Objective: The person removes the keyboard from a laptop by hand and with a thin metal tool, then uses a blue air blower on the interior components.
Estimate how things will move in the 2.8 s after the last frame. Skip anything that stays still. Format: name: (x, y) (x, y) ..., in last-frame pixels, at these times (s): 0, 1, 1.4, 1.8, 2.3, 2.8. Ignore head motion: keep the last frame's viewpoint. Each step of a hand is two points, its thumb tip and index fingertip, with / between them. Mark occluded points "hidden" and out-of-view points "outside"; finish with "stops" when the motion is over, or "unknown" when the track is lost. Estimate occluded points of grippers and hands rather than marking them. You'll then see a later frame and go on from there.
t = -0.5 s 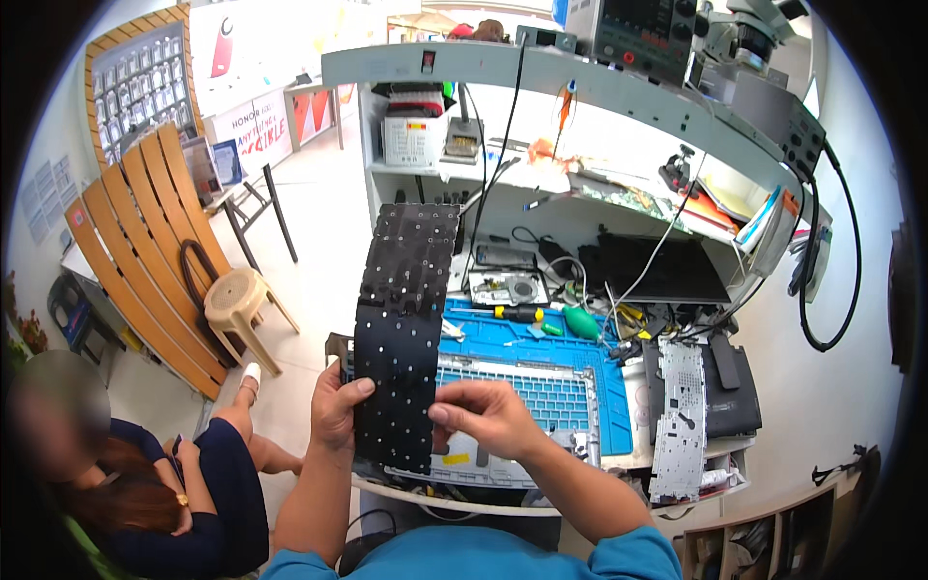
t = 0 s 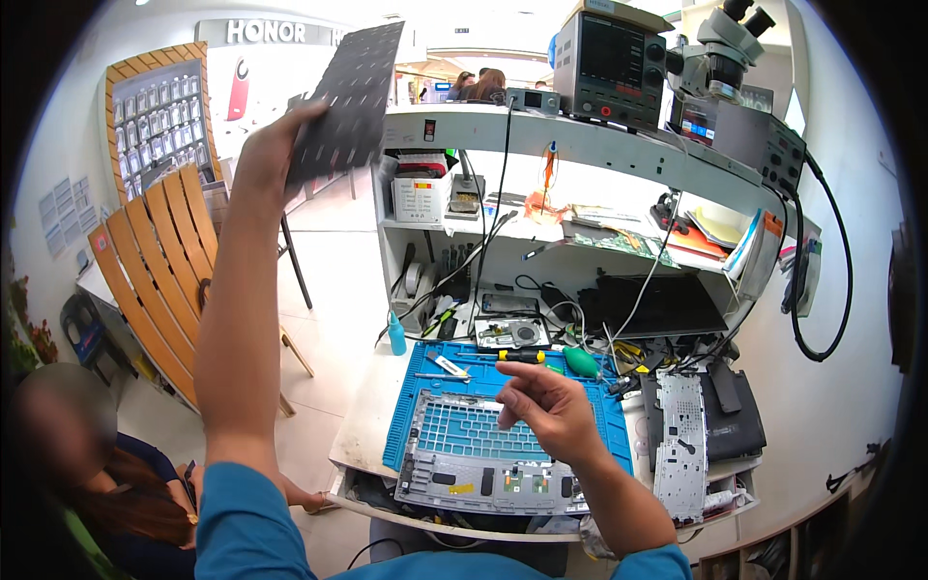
small light blue squeeze bottle: (396, 335) (395, 322) (400, 346) (487, 344) (577, 348) (598, 360)
left hand: (317, 107)/(330, 111) (416, 332)/(394, 316) (413, 363)/(401, 331) (468, 344)/(483, 329) (572, 334)/(580, 330) (603, 346)/(610, 345)
right hand: (503, 397)/(494, 369) (600, 341)/(529, 351) (595, 359)/(528, 370) (575, 354)/(507, 357) (643, 359)/(587, 349) (648, 370)/(601, 357)

